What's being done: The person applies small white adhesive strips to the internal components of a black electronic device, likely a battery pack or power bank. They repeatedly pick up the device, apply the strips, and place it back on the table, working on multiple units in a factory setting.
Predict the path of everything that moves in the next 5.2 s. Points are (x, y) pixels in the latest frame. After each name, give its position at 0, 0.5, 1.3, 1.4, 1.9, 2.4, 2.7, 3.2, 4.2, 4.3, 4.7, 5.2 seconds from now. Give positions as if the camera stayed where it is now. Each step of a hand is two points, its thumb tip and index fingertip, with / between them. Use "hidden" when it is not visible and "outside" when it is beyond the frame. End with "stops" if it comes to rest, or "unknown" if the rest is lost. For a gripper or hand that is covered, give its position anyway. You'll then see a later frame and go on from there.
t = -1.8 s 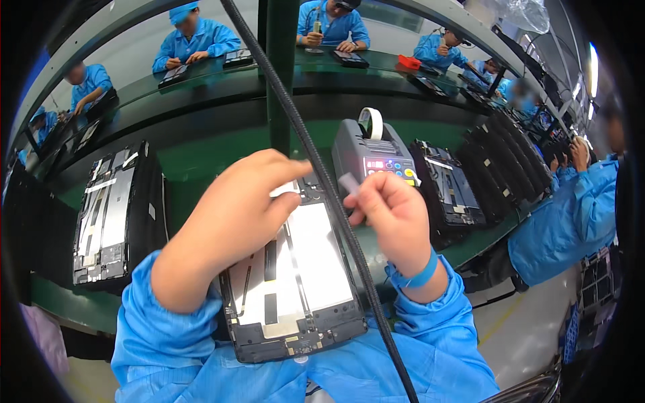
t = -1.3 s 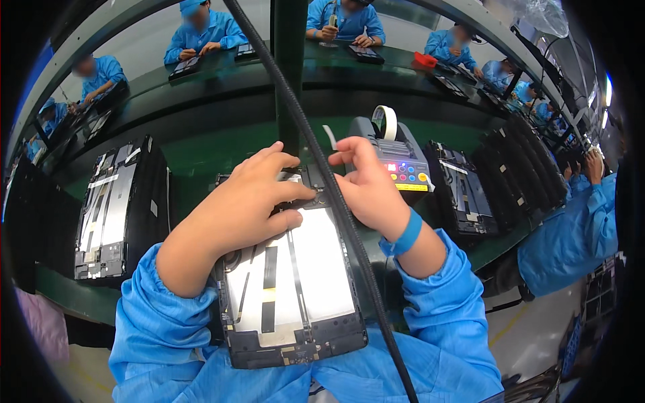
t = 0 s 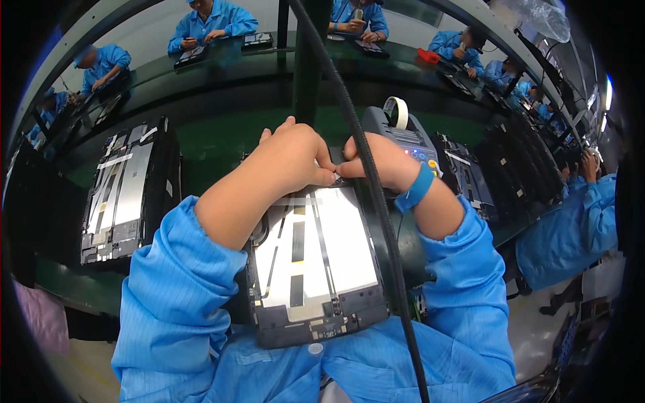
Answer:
black tablet assembly with silver back: (310, 252) (306, 239) (113, 180) (109, 185) stops
small white adhesive strip: (336, 178) (335, 174) (144, 122) stops
small white adhesive strip: hidden (404, 189) (404, 189) (404, 189) (404, 189) (365, 193) (291, 254) (311, 198) (268, 180) (264, 179) (258, 189) (264, 187)
small white adhesive strip: hidden (410, 190) (410, 190) (410, 190) (410, 190) (371, 194) (298, 253) (319, 178) (259, 140) (260, 157) (249, 145) (256, 162)
left hand: (328, 181)/(324, 171) (281, 320)/(237, 230) (46, 215)/(79, 174) (41, 234)/(49, 192) (257, 316)/(255, 291) (296, 270)/(288, 241) (290, 269)/(282, 257) (253, 226)/(245, 202) (250, 214)/(256, 194) stops
right hand: (341, 166)/(350, 163) (367, 269)/(369, 214) (135, 197)/(171, 151) (162, 197)/(191, 146) (420, 194)/(410, 201) (362, 208)/(358, 211) (297, 270)/(300, 261) (313, 216)/(313, 198) (275, 179)/(274, 164) (276, 178)/(273, 169) (264, 186)/(260, 173) (270, 188)/(278, 179)

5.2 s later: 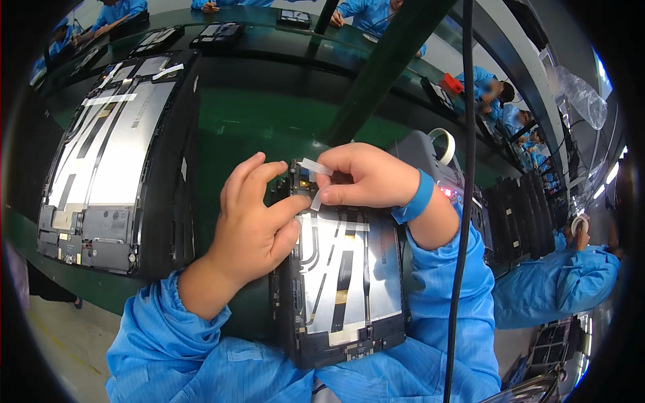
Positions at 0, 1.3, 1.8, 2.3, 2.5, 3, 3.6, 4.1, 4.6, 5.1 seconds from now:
small white adhesive strip: (317, 199) (313, 191) (311, 187) (309, 183) (309, 182) (342, 207) hidden hidden hidden hidden
small white adhesive strip: (315, 166) (316, 156) (320, 142) (309, 137) (318, 138) (326, 255) (412, 246) (393, 260) (396, 184) (373, 174)
left hand: (286, 224)/(298, 202) (298, 225)/(303, 203) (294, 224)/(306, 203) (289, 212)/(299, 194) (290, 209)/(300, 192) (331, 281)/(322, 255) (378, 200)/(370, 153) (346, 211)/(331, 184) (347, 258)/(377, 227) (344, 258)/(366, 232)
right hand: (320, 200)/(328, 190) (313, 178)/(321, 180) (309, 187)/(326, 165) (299, 166)/(312, 170) (306, 165)/(314, 167) (342, 268)/(340, 257) (410, 258)/(401, 249) (379, 292)/(379, 260) (385, 216)/(389, 192) (365, 219)/(366, 183)

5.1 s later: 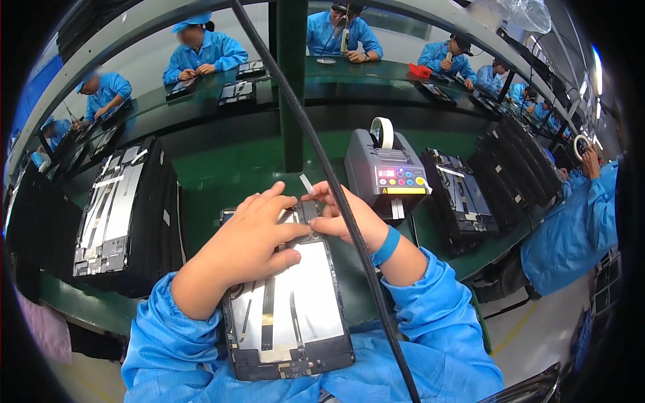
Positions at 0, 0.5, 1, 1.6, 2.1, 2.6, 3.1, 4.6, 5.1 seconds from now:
black tablet assembly with silver back: (282, 292) (282, 292) (282, 292) (282, 292) (283, 292) (245, 301) (72, 216) (100, 202) (100, 202)
small white adhesive strip: hidden hidden hidden hidden (244, 234) (170, 241) (42, 144) hidden hidden
small white adhesive strip: (307, 184) (318, 226) (314, 232) (315, 229) (316, 227) (298, 230) (107, 109) (133, 144) (133, 144)
left hand: (293, 260)/(306, 234) (296, 252)/(301, 229) (294, 241)/(298, 226) (299, 234)/(296, 223) (257, 373)/(224, 280) outside/(177, 330) (41, 298)/(38, 189) unknown
right hand: (311, 224)/(309, 194) (322, 224)/(325, 224) (315, 225)/(319, 227) (307, 227)/(337, 226) (331, 319)/(341, 265) (314, 391)/(325, 309) (107, 221)/(126, 137) (405, 240)/(406, 230) (397, 205)/(390, 211)

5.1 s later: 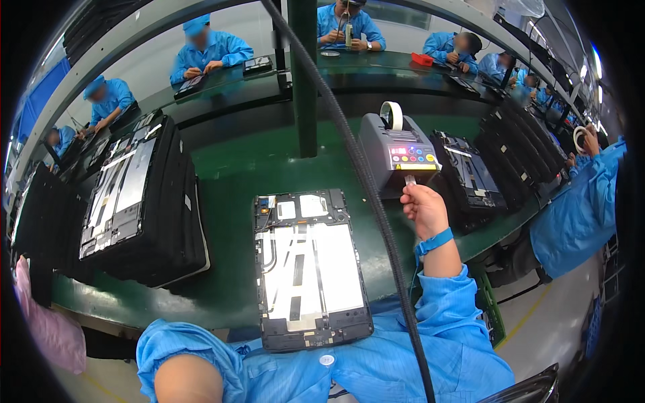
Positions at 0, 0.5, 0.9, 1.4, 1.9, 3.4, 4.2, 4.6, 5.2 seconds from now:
small white adhesive strip: (408, 181) (408, 198) (313, 305) (301, 283) (287, 215) hidden hidden (270, 227) (280, 216)
small white adhesive strip: (412, 181) (413, 197) (316, 305) (318, 277) (301, 197) (245, 193) (248, 211) (271, 184) (281, 167)
right hand: (412, 183)/(405, 189) (408, 205)/(402, 208) (327, 302)/(328, 299) (325, 277)/(321, 259) (304, 226)/(297, 201) (269, 214)/(256, 188) (272, 222)/(252, 203) (273, 219)/(268, 193) (284, 206)/(280, 180)

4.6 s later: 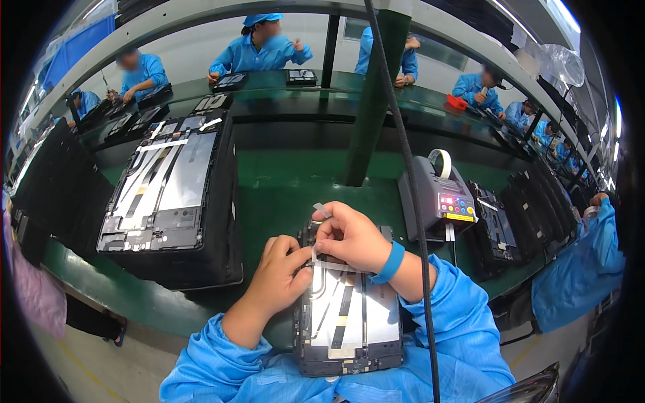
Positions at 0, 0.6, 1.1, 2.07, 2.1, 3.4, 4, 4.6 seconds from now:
small white adhesive strip: (313, 254) (326, 245) (325, 247) (323, 232) (324, 233) (334, 231) hidden hidden
small white adhesive strip: (321, 211) (334, 195) (324, 197) (327, 243) (328, 245) (417, 260) (383, 204) (373, 248)
left hand: (309, 273)/(312, 251) (308, 271)/(316, 251) (308, 273)/(315, 251) (307, 272)/(316, 248) (308, 272)/(317, 248) (379, 267)/(391, 249) (358, 273)/(372, 249) (359, 270)/(371, 244)
right hand: (318, 246)/(315, 219) (330, 235)/(329, 208) (330, 233)/(328, 209) (344, 260)/(330, 236) (345, 263)/(329, 238) (420, 268)/(417, 270) (373, 241)/(383, 215) (383, 245)/(384, 244)

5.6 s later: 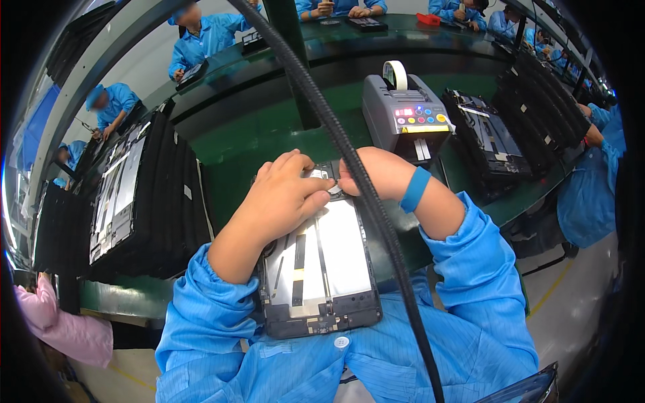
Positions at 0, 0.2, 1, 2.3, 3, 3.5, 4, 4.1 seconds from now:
black tablet assembly with silver back: (317, 252) (317, 252) (319, 251) (103, 186) (113, 180) (122, 171) (137, 163) (139, 159)
stack of black tablet assemblies: (156, 201) (156, 201) (156, 201) (156, 201) (156, 201) (160, 228) (178, 223) (180, 220)
small white adhesive strip: (334, 188) (334, 187) (342, 182) (123, 125) (126, 127) (137, 117) (152, 104) (152, 101)
left hand: (322, 196)/(327, 183) (322, 195)/(327, 184) (314, 211)/(323, 173) (94, 253)/(77, 187) (73, 260)/(81, 208) (98, 251)/(114, 219) (133, 226)/(156, 220) (134, 224)/(156, 218)
right hand: (345, 185)/(351, 184) (342, 186)/(354, 183) (352, 174)/(362, 176) (117, 175)/(127, 146) (137, 155)/(159, 142) (171, 150)/(166, 181) (198, 174)/(190, 198) (199, 173)/(193, 197)

